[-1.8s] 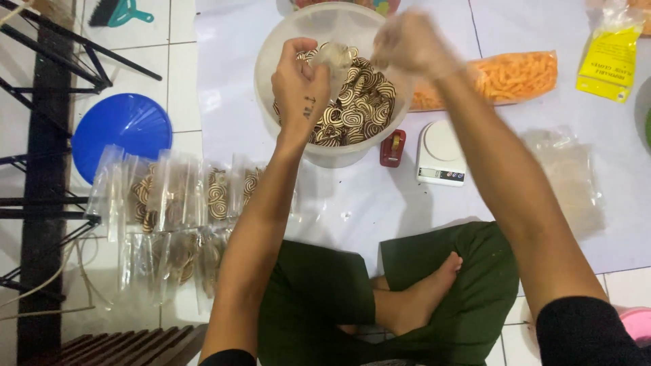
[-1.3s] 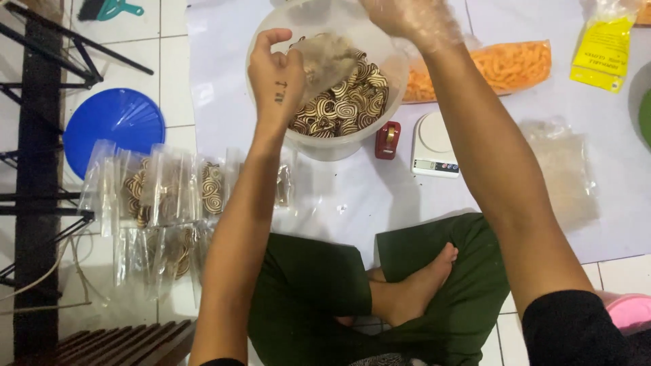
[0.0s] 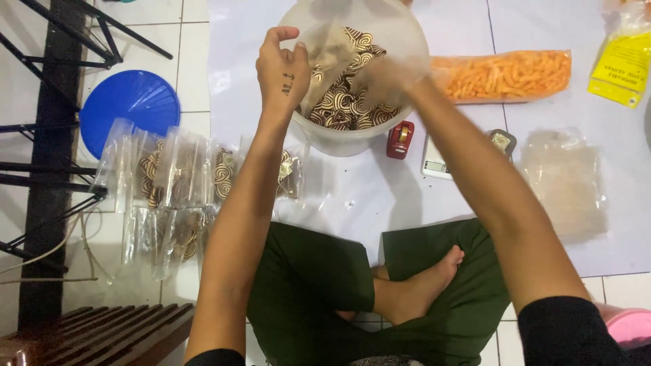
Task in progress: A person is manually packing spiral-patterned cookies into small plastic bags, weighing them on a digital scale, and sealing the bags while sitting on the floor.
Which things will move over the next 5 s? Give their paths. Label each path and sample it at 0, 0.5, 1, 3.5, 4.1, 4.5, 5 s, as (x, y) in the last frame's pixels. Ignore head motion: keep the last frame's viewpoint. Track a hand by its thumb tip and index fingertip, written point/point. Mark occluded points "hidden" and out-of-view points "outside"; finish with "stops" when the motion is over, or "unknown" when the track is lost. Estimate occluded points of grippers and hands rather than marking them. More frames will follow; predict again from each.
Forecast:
small clear plastic cookie bag: (323, 59) (324, 64) (319, 68) (309, 70) (315, 69) (322, 58) (374, 90)
spiral cookie: hidden hidden hidden (341, 41) (330, 35) (320, 29) hidden
left hand: (297, 48)/(296, 33) (294, 46)/(292, 32) (286, 45)/(287, 36) (281, 47)/(282, 30) (285, 51)/(285, 36) (295, 47)/(293, 25) (350, 97)/(343, 49)
right hand: (372, 109)/(355, 92) (373, 51)/(363, 22) (375, 36)/(356, 31) (356, 54)/(349, 48) unknown

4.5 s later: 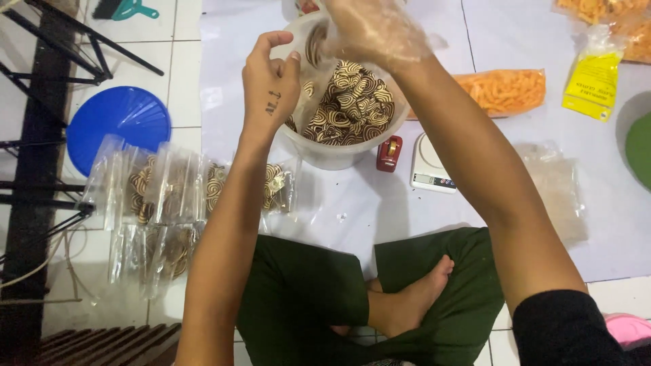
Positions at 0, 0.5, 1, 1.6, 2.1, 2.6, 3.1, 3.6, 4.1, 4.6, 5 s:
small clear plastic cookie bag: (317, 69) (366, 99) (409, 201) (438, 198) (435, 154) (436, 151) (439, 160) (438, 157) (450, 156) (452, 171) (452, 155)
spiral cookie: hidden hidden (279, 128) hidden hidden hidden hidden (178, 51) hidden hidden hidden
left hand: (293, 58)/(292, 38) (344, 103)/(337, 60) (415, 190)/(410, 181) (416, 186)/(418, 180) (413, 176)/(421, 175) (307, 221)/(301, 217) (230, 75)/(236, 65) (213, 51)/(207, 59) (340, 95)/(348, 64) (429, 170)/(431, 158) (428, 148)/(427, 147)
right hand: (332, 52)/(314, 14) (405, 77)/(415, 86) (474, 199)/(469, 195) (489, 184)/(489, 182) (462, 183)/(459, 181) (441, 190)/(446, 173) (441, 193)/(440, 188) (442, 191)/(443, 184) (466, 167)/(464, 166) (486, 155)/(481, 152) (488, 161)/(482, 157)

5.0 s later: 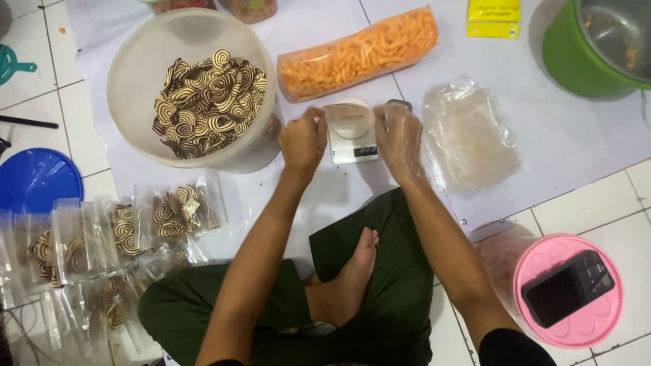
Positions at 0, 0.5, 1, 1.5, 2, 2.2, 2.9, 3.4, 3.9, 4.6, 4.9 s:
small clear plastic cookie bag: (349, 120) (348, 130) (347, 128) (346, 122) (320, 189) (299, 191) (253, 207) (267, 192) (314, 166) (346, 103) (348, 106)
spiral cookie: hidden hidden hidden hidden hidden hidden (240, 50) (244, 190) hidden hidden hidden
left hand: (319, 122)/(321, 119) (327, 161)/(329, 156) (335, 172)/(315, 152) (333, 179)/(312, 156) (285, 179)/(318, 171) (264, 195)/(296, 181) (224, 217)/(236, 217) (244, 188)/(265, 183) (275, 165)/(298, 150) (283, 193)/(294, 197) (296, 193)/(295, 196)
right hand: (382, 117)/(374, 114) (372, 158)/(367, 152) (360, 164)/(368, 140) (356, 158)/(354, 143) (318, 152)/(316, 155) (312, 155)/(316, 162) (246, 66)/(247, 63) (243, 159)/(243, 145) (332, 164)/(329, 148) (368, 89)/(366, 90) (373, 123)/(367, 119)

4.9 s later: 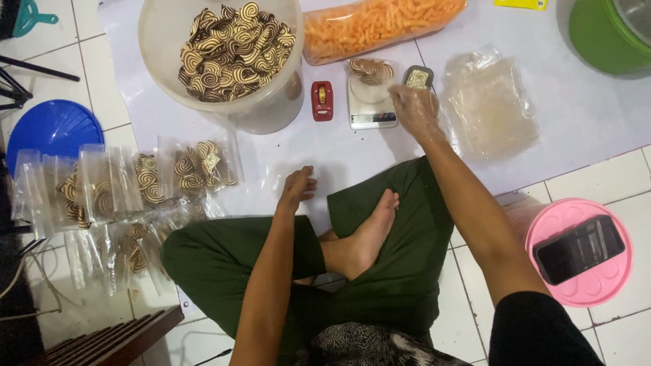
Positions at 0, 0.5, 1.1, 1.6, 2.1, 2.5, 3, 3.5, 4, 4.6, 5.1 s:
small clear plastic cookie bag: (372, 81) (373, 84) (374, 84) (373, 90) (366, 124) (352, 161) (353, 198) (357, 211) (347, 185) (309, 184) (342, 176)
pale spiral cookie: hidden hidden hidden hidden hidden hidden (369, 180) (360, 208) (330, 169) (248, 21) hidden
left hand: (312, 168)/(310, 173) (314, 170)/(311, 174) (315, 169)/(313, 174) (315, 169)/(314, 175) (310, 149)/(322, 161) (313, 144)/(328, 116) (337, 200)/(337, 151) (346, 210)/(340, 165) (331, 184)/(335, 157) (274, 176)/(310, 161) (311, 175)/(331, 149)
right hand: (397, 99)/(391, 95) (387, 130)/(392, 93) (385, 102)/(376, 93) (382, 117)/(387, 87) (378, 97)/(372, 95) (396, 126)/(421, 92) (386, 203)/(361, 163) (383, 212)/(383, 192) (352, 173)/(356, 161) (282, 30)/(295, 41) (349, 98)/(342, 89)

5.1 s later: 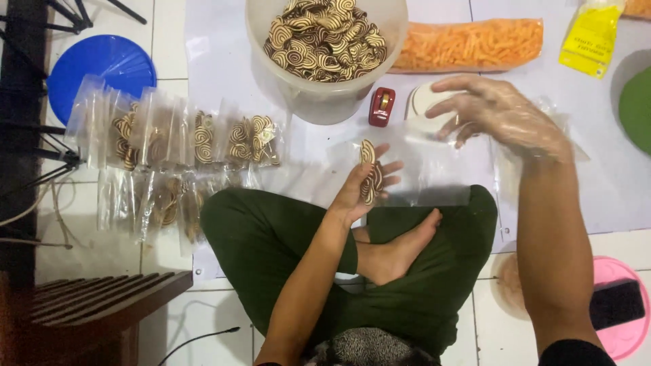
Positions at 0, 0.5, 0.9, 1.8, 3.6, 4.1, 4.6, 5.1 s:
small clear plastic cookie bag: (392, 173) (330, 176) (325, 171) (291, 170) (302, 180) (298, 178) stops
left hand: (365, 164)/(384, 145) (306, 155)/(330, 164) (297, 157)/(310, 161) (293, 158)/(310, 147) (316, 173)/(300, 166) (288, 166)/(298, 155) (311, 173)/(293, 161) (315, 172)/(315, 167)
right hand: (451, 99)/(435, 91) (367, 48)/(347, 45) (339, 59)/(343, 48) (335, 71)/(349, 59) (308, 59)/(312, 63) (309, 60)/(312, 62) (295, 65)/(293, 62) (301, 55)/(297, 53)

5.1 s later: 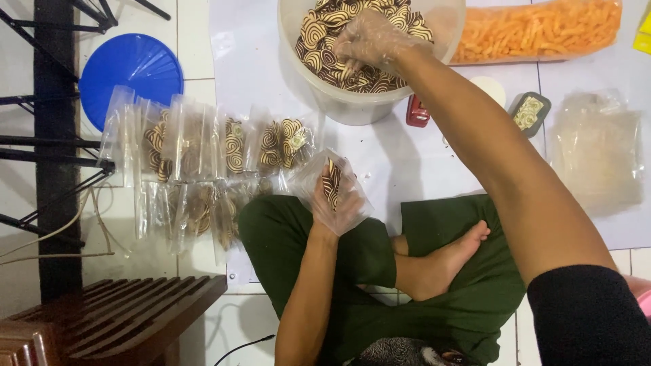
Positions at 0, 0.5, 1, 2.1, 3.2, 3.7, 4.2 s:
small clear plastic cookie bag: (331, 191) (323, 195) (325, 191) (453, 165) (475, 102) (473, 106) (473, 106)
left hand: (352, 186)/(353, 182) (335, 180)/(325, 189) (329, 183)/(334, 171) (411, 158)/(411, 132) (382, 190)/(378, 171) (378, 189)/(371, 171) (381, 192)/(373, 173)
right hand: (339, 59)/(333, 57) (351, 64)/(342, 61) (355, 86)/(352, 80) (536, 157)/(510, 133) (495, 126)/(499, 120) (478, 150)/(494, 118) (472, 164)/(475, 137)

